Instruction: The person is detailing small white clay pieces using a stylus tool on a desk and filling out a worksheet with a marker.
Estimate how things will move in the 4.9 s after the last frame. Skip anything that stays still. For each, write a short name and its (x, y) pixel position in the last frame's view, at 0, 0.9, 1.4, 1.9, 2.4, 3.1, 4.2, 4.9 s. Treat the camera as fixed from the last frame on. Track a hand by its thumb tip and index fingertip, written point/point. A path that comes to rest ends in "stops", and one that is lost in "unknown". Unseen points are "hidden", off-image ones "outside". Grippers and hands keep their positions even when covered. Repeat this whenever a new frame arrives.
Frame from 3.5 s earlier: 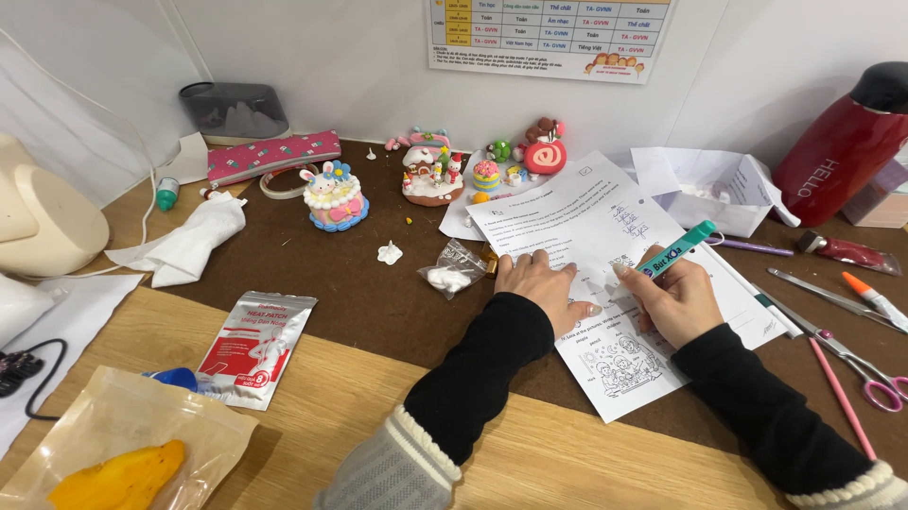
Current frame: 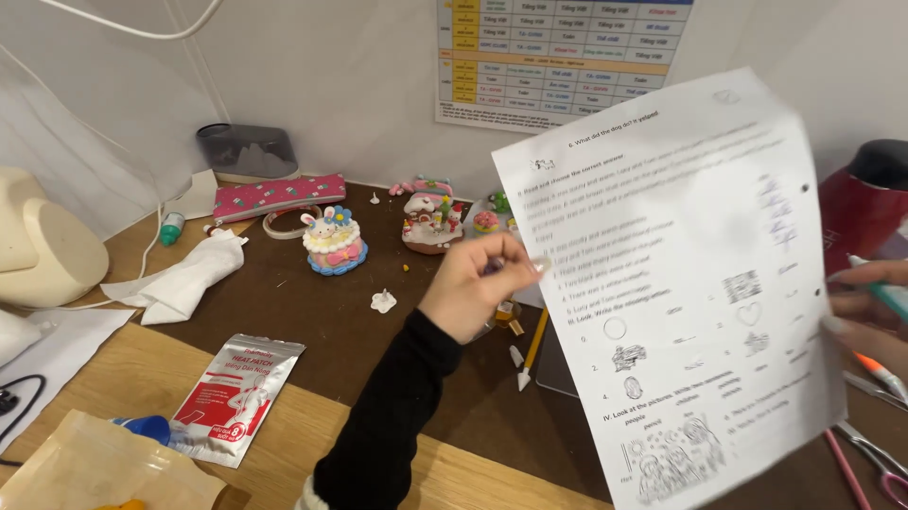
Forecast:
printed paper worksheet: (674, 283) (665, 427) (665, 427) (665, 427) (665, 427) (657, 417) (686, 378) (687, 376)
green correction pen: (888, 297) (715, 365) (698, 375) (678, 399) (568, 281) (534, 262) (558, 275) (558, 276)
left hand: (542, 267)/(523, 279) (613, 407)/(631, 354) (607, 404)/(635, 358) (615, 403)/(628, 363) (539, 308)/(542, 285) (512, 291)/(510, 273) (529, 302)/(524, 285) (525, 302)/(524, 286)
right hand: (831, 329)/(839, 281) (696, 329)/(663, 336) (672, 326)/(645, 382) (640, 354)/(660, 411) (707, 328)/(735, 299) (746, 338)/(765, 307) (788, 329)/(812, 311) (792, 328)/(814, 312)

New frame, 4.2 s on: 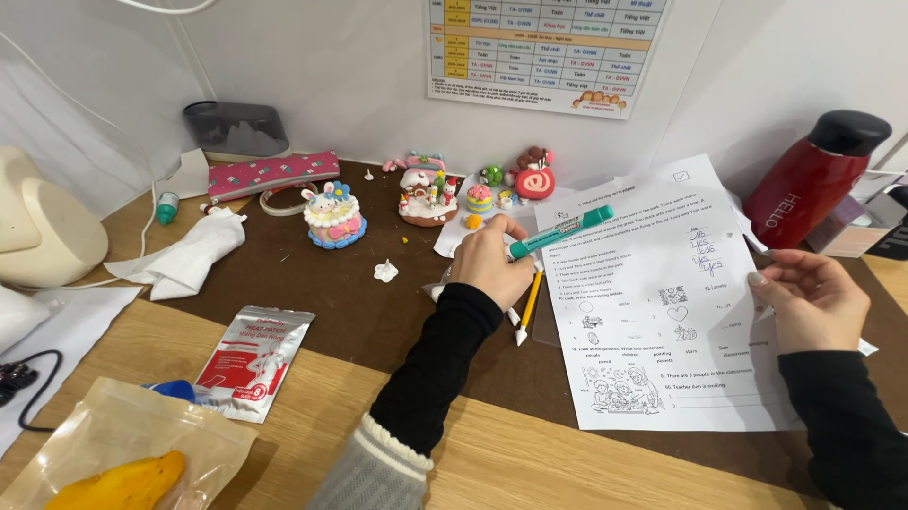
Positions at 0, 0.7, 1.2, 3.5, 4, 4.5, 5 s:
printed paper worksheet: (664, 295) (665, 295) (669, 293) hidden outside stops
green correction pen: (550, 235) (550, 239) (549, 241) (491, 188) (516, 202) (505, 207) (485, 210)
left hand: (524, 261)/(520, 246) (521, 261)/(520, 247) (520, 262)/(519, 248) (482, 233)/(476, 226) (493, 242)/(492, 233) (491, 241)/(489, 233) (464, 241)/(457, 234)

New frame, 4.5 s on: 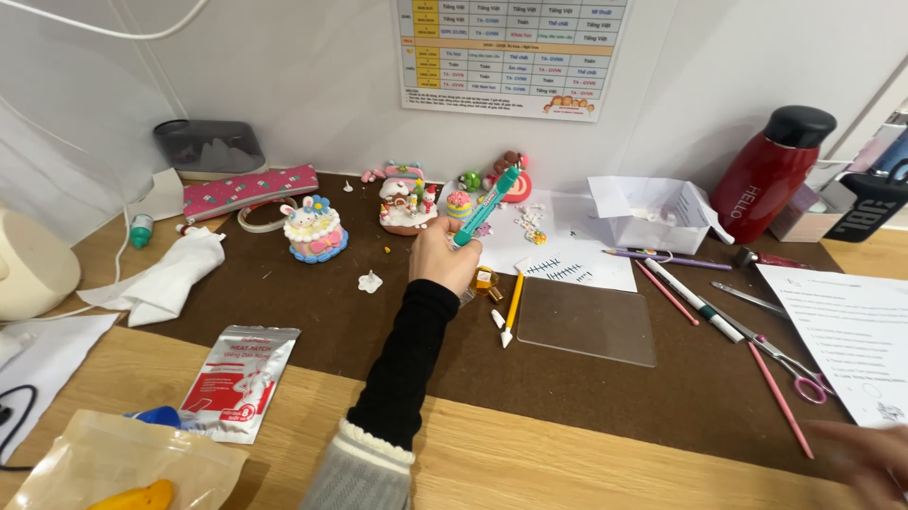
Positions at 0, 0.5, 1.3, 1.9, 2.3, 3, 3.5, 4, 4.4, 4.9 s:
green correction pen: (481, 214) (462, 221) (324, 227) (347, 272) (322, 288) stops
small white clay piece: (369, 282) (369, 282) (369, 282) (369, 282) (386, 260) (551, 298) (554, 290) (524, 265) (387, 282) (354, 297)
left hand: (473, 245)/(470, 237) (447, 246)/(439, 239) (329, 233)/(304, 256) (360, 276)/(362, 259) (384, 263)/(381, 262) (552, 303)/(554, 291) (563, 304)/(564, 274) (536, 274)/(536, 254) (396, 290)/(394, 276) (215, 316)/(196, 308)
right hand: (809, 452)/(774, 423) (605, 275)/(597, 258) (595, 293)/(584, 283) (598, 293)/(587, 283) (600, 294)/(588, 283) (631, 281)/(621, 270) (577, 315)/(583, 291) (597, 304)/(590, 281) (588, 301)/(582, 282) (592, 296)/(588, 282)

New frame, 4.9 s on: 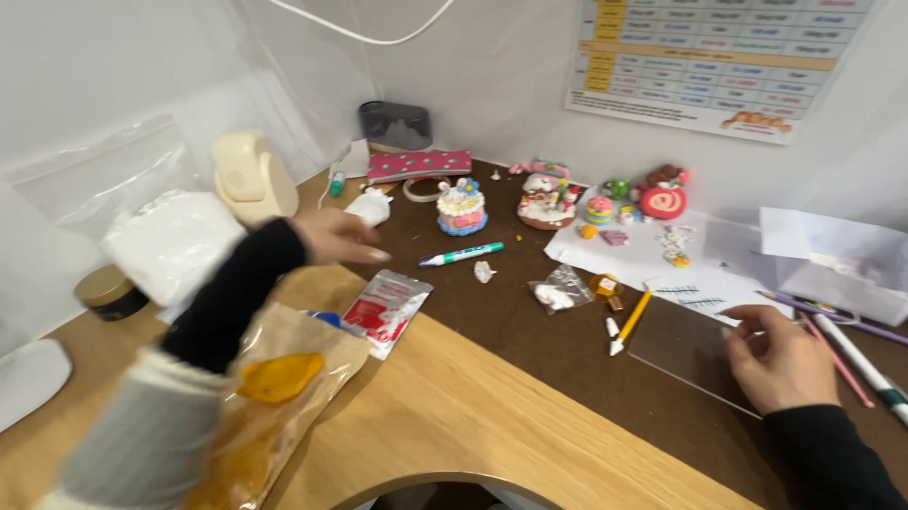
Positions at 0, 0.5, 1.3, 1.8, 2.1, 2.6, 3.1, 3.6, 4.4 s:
dried mango slice: (279, 377) (286, 375) (331, 357) hidden hidden hidden hidden (585, 450) outside
left hand: (381, 258)/(367, 250) (287, 362)/(294, 347) (333, 336)/(308, 333) unknown

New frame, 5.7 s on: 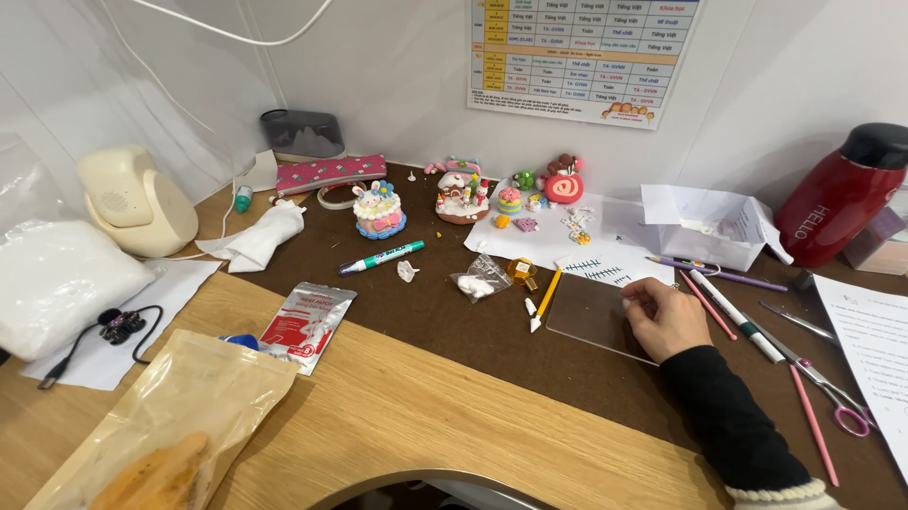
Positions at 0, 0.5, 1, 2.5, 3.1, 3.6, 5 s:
left hand: (144, 439)/(148, 425) (146, 446)/(156, 434) (197, 476)/(195, 441) (140, 463)/(153, 425) (385, 370)/(400, 386) (530, 274)/(521, 281) (620, 298)/(624, 287)

